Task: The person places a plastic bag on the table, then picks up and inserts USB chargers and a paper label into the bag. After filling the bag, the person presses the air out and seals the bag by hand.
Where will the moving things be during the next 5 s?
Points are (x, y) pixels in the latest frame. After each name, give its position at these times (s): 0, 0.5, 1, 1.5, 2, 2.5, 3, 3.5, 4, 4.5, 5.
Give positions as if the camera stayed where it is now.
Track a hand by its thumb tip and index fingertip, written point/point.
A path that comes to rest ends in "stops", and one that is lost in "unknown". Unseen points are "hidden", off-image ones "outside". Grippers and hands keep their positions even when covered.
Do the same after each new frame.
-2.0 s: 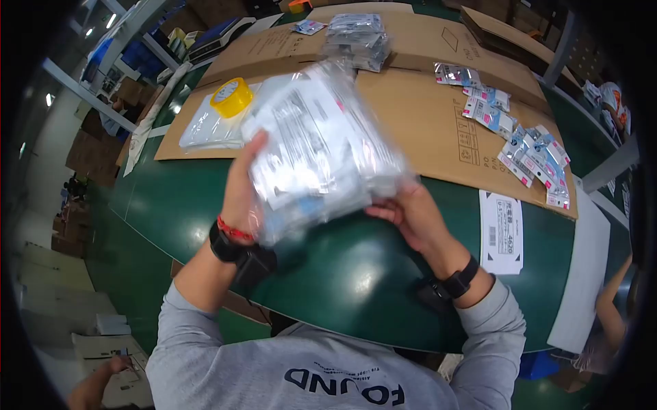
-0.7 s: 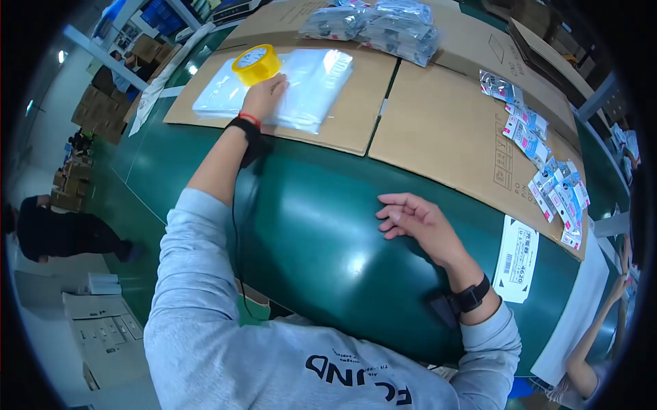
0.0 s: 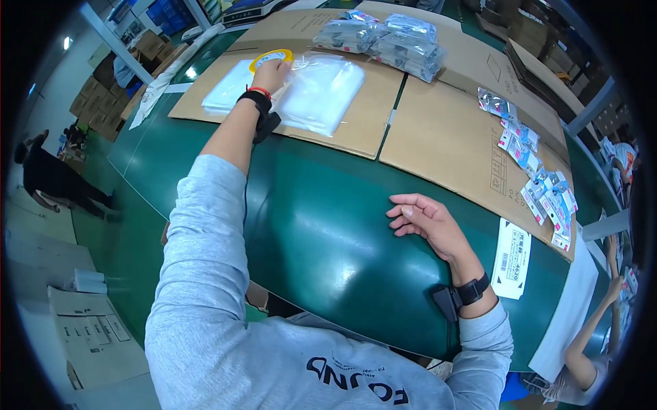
clear plastic bag: (300, 74) (289, 58) (263, 48) (340, 163) (321, 209) (329, 196) stops
left hand: (288, 62)/(284, 66) (268, 48)/(274, 50) (241, 19)/(255, 19) (343, 146)/(349, 149) (325, 235)/(335, 205) (327, 195)/(333, 165) (371, 71)/(360, 66) (333, 53)/(327, 47) (434, 183)/(421, 151) (478, 281)/(480, 242) (473, 292)/(477, 271)

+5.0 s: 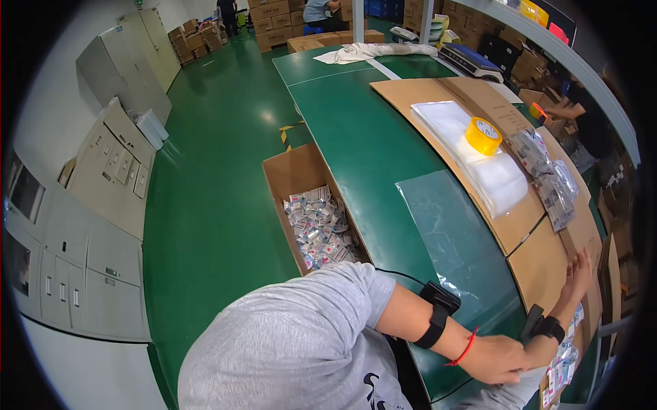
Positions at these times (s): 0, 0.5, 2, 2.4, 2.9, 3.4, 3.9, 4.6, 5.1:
bunch of USB charger packs: hidden hidden outside (555, 407) (585, 305) (514, 261) (516, 272) (534, 288) (576, 308)
left hand: (506, 379)/(517, 367) (532, 346)/(536, 328) (482, 266)/(489, 262) (481, 263)/(489, 258) (516, 289)/(519, 284) (503, 246)/(506, 249) (505, 260)/(507, 267) (507, 293)/(514, 285) (497, 347)/(493, 352)
right hand: (580, 255)/(580, 248) (575, 257)/(584, 246) (566, 317)/(578, 321) (546, 409)/outside (559, 320)/(564, 302) (554, 278)/(561, 281) (531, 287)/(546, 270) (538, 306)/(549, 296) (567, 304)/(565, 292)

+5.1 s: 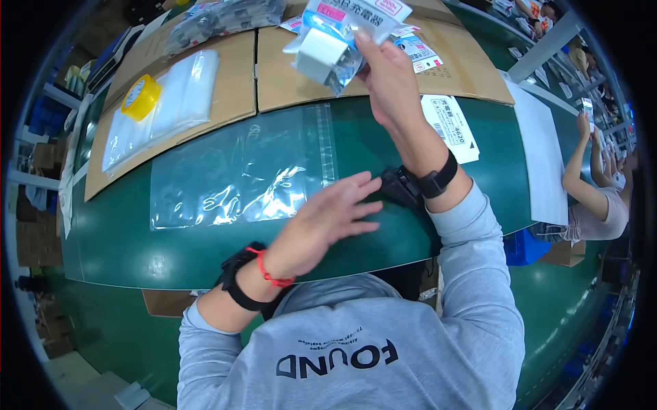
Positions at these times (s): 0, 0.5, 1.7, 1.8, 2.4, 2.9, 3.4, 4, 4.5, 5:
bunch of USB charger packs: (341, 36) (306, 51) (241, 119) (240, 120) (243, 124) (264, 126) (257, 160) (238, 163) (246, 162) (347, 121)
USB charger pack: hidden hidden hidden hidden hidden (339, 63) (331, 62) (332, 76) (258, 168) hidden
left hand: (348, 186)/(367, 175) (328, 130)/(381, 134) (250, 135)/(253, 122) (248, 137)/(252, 124) (260, 135)/(265, 118) (258, 145)/(267, 126) (238, 145)/(245, 115) (210, 138)/(235, 107) (247, 139)/(238, 113) (277, 139)/(268, 131)
right hand: (359, 39)/(344, 36) (336, 50)/(320, 43) (376, 107)/(372, 92) (366, 101)/(357, 83) (381, 91)/(359, 61) (310, 153)/(283, 133) (382, 90)/(338, 62) (364, 107)/(348, 72) (311, 195)/(289, 160) (378, 97)/(365, 89)

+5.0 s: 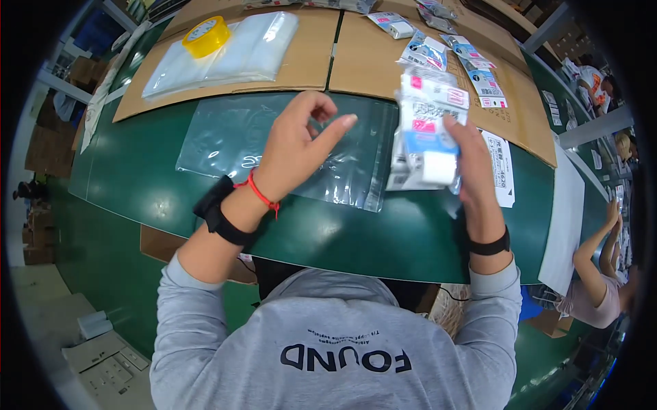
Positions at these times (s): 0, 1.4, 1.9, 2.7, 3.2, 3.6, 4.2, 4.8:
clear plastic bag: (269, 149) (281, 159) (281, 167) (265, 174) (267, 167) (283, 177) (295, 179) (295, 179)
bunch of USB charger packs: (429, 131) (348, 169) (291, 173) (218, 153) (211, 151) (211, 142) (217, 148) (217, 148)
second bunch of USB charger packs: (424, 51) (424, 51) (424, 51) (424, 51) (424, 51) (424, 51) (413, 62) (291, 106)
left hand: (342, 122)/(334, 110) (365, 249)/(362, 239) (384, 268)/(378, 267) (361, 296)/(375, 286) (343, 213)/(353, 190) (273, 175)/(260, 137) (311, 177)/(292, 125) (280, 105)/(291, 94)
right hand: (448, 117)/(435, 105) (353, 155)/(346, 142) (307, 148)/(313, 128) (241, 154)/(252, 121) (241, 161)/(245, 133) (345, 219)/(328, 203) (396, 89)/(402, 84) (355, 30)/(340, 8)

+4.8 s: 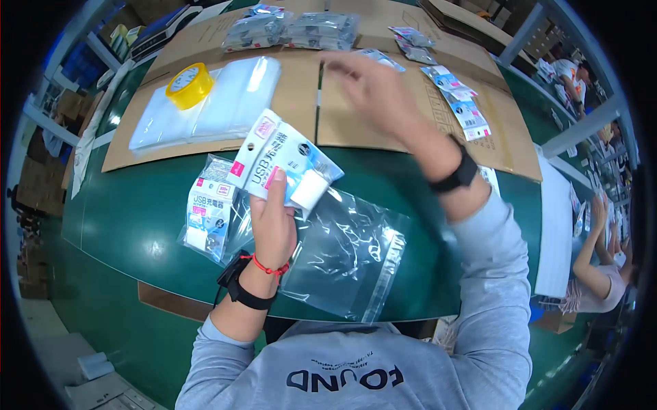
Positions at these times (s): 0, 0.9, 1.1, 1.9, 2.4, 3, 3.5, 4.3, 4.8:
clear plastic bag: (303, 241) (303, 241) (303, 241) (303, 241) (288, 234) (299, 231) (286, 237) (287, 239) (293, 234)
second bunch of USB charger packs: (284, 166) (368, 186) (363, 198) (429, 174) (431, 270) (402, 286) (367, 259) (270, 219) (245, 204)
left hand: (275, 170)/(284, 155) (353, 210)/(330, 162) (354, 206)/(350, 191) (363, 244)/(355, 238) (359, 255)/(351, 251) (366, 254)/(361, 252) (374, 277)/(372, 274) (391, 320)/(397, 307) (394, 335)/(404, 323)
right hand: (343, 81)/(327, 56) (409, 175)/(384, 149) (391, 197)/(384, 148) (450, 149)/(436, 136) (420, 259)/(406, 233) (383, 271)/(372, 255) (363, 244)/(349, 222) (288, 223)/(289, 215) (275, 203)/(269, 199)

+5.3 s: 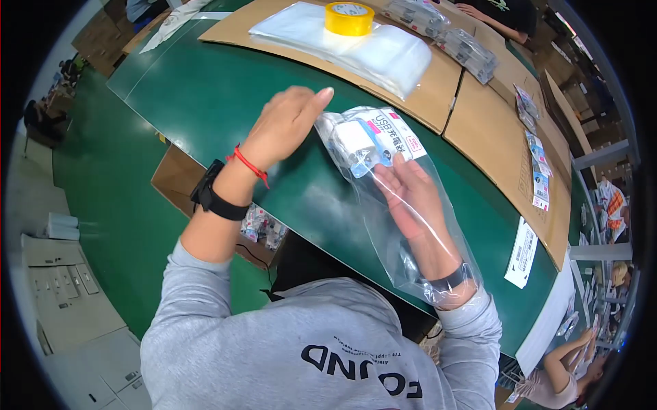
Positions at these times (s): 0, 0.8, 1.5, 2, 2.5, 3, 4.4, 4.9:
clear plastic bag: (398, 200) (400, 191) (409, 200) (404, 196) (411, 189) (400, 209) (415, 170) (428, 197)
second bunch of USB charger packs: (375, 141) (369, 146) (376, 146) (375, 136) (375, 136) (384, 125) (369, 135) (369, 135)
silvery USB charger packs: (527, 109) (527, 109) (527, 109) (527, 109) (527, 109) (527, 109) (510, 116) (524, 146)
left hand: (327, 98)/(316, 94) (371, 83)/(370, 106) (384, 112)/(379, 97) (432, 250)/(457, 220) (422, 236)/(446, 200) (385, 181)/(400, 145) (457, 274)/(471, 249) (462, 255)/(474, 244)
right hand: (399, 154)/(388, 151) (396, 152)/(389, 146) (408, 164)/(411, 152) (391, 160)/(379, 163) (406, 180)/(389, 150) (525, 219)/(512, 209) (510, 126)/(516, 119) (527, 159)/(528, 142)

